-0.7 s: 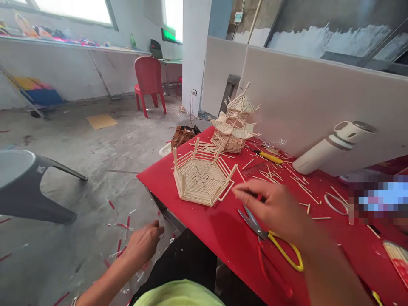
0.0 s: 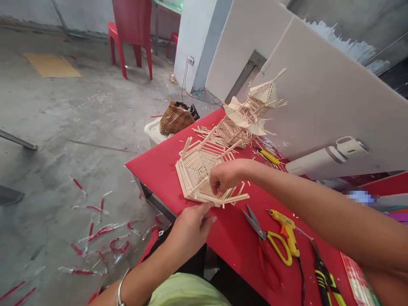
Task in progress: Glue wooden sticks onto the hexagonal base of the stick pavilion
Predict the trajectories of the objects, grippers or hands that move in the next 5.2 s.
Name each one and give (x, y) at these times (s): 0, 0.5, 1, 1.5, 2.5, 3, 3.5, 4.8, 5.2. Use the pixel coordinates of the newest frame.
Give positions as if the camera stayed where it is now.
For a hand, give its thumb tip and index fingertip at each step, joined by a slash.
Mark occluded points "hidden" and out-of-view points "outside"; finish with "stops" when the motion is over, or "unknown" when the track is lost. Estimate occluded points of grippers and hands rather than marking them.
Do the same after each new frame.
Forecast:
left hand: (214, 220)/(218, 216) (215, 223)/(219, 212) (220, 215)/(225, 219) (172, 209)/(170, 201) (156, 167)/(165, 169) (219, 221)/(217, 219) (235, 242)/(245, 226) (252, 303)/(259, 245) (247, 248)/(255, 219)
right hand: (224, 195)/(219, 199) (221, 191)/(222, 196) (233, 169)/(231, 178) (260, 203)/(248, 193) (250, 211)/(240, 195) (243, 207)/(237, 192) (229, 262)/(220, 247) (236, 184)/(231, 183) (244, 222)/(238, 225)

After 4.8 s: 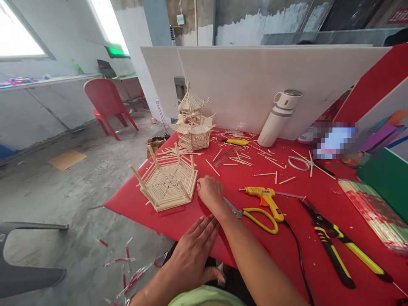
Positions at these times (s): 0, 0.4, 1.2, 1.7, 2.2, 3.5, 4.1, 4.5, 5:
left hand: (225, 285)/(224, 228) (205, 234)/(203, 206) (216, 268)/(213, 218) (201, 231)/(200, 205) (207, 226)/(214, 226) (205, 232)/(210, 236) (203, 232)/(209, 234) (198, 223)/(204, 222) (203, 228)/(206, 231)
right hand: (200, 183)/(199, 184) (210, 213)/(207, 218) (197, 181)/(199, 183) (206, 203)/(205, 208) (196, 202)/(203, 198) (196, 206)/(198, 198) (194, 200)/(191, 202) (204, 216)/(201, 221) (194, 188)/(194, 188)

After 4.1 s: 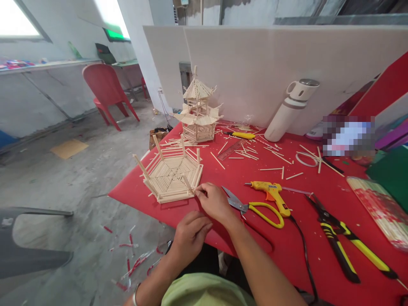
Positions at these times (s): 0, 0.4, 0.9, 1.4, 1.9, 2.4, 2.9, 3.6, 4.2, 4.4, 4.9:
left hand: (208, 223)/(214, 226) (203, 214)/(209, 214) (208, 220)/(211, 223) (197, 212)/(201, 220) (207, 217)/(211, 220) (202, 210)/(204, 198) (199, 225)/(196, 240) (153, 239)/(157, 236) (178, 215)/(180, 219) (187, 207)/(187, 218) (198, 220)/(192, 233)
right hand: (198, 192)/(196, 194) (209, 208)/(206, 213) (199, 180)/(199, 180) (206, 211)/(204, 216) (200, 180)/(201, 179) (206, 196)/(206, 199) (211, 199)/(211, 210) (178, 241)/(183, 238) (199, 199)/(197, 202) (195, 209)/(193, 215) (185, 202)/(190, 208)

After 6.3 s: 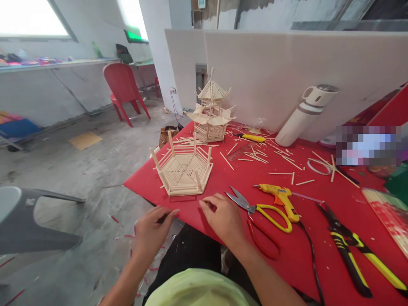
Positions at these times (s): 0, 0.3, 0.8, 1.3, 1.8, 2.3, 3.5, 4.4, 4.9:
left hand: (176, 210)/(176, 215) (184, 201)/(184, 202) (168, 201)/(169, 204) (208, 247)/(209, 258) (147, 233)/(149, 240) (199, 194)/(193, 200) (138, 227)/(145, 223) (182, 241)/(185, 248) (159, 221)/(172, 221)
right hand: (204, 203)/(202, 205) (204, 206)/(202, 206) (204, 210)/(201, 211) (200, 194)/(197, 199) (172, 266)/(186, 262) (205, 212)/(206, 220) (209, 208)/(206, 203) (189, 223)/(185, 234) (164, 304)/outside

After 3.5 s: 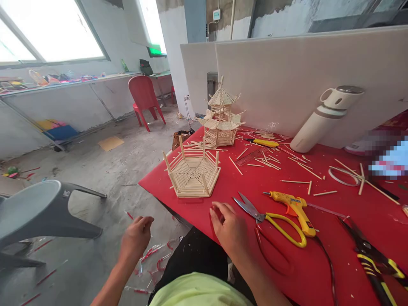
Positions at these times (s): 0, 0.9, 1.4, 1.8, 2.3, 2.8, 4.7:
left hand: (149, 223)/(155, 219) (188, 241)/(190, 248) (166, 219)/(178, 220) (166, 248)/(167, 256) (185, 218)/(186, 218) (161, 201)/(162, 199) (170, 209)/(171, 211)
right hand: (215, 210)/(212, 206) (193, 223)/(189, 233) (166, 297)/(161, 301) (178, 258)/(177, 269) (188, 264)/(187, 275) (176, 251)/(168, 244) (153, 297)/(149, 291)

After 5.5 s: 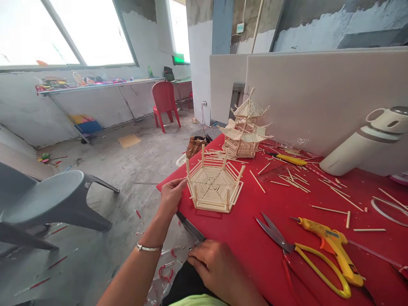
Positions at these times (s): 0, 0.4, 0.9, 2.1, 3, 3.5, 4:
left hand: (190, 178)/(190, 183) (185, 191)/(184, 194) (186, 256)/(195, 242) (165, 198)/(174, 195) (168, 158)/(183, 163) (182, 205)/(181, 205) (212, 228)/(212, 228)
right hand: (192, 259)/(189, 266) (195, 252)/(187, 247) (178, 260)/(170, 269) (251, 214)/(255, 189) (225, 244)/(225, 206) (235, 217)/(230, 216) (237, 205)/(234, 206)

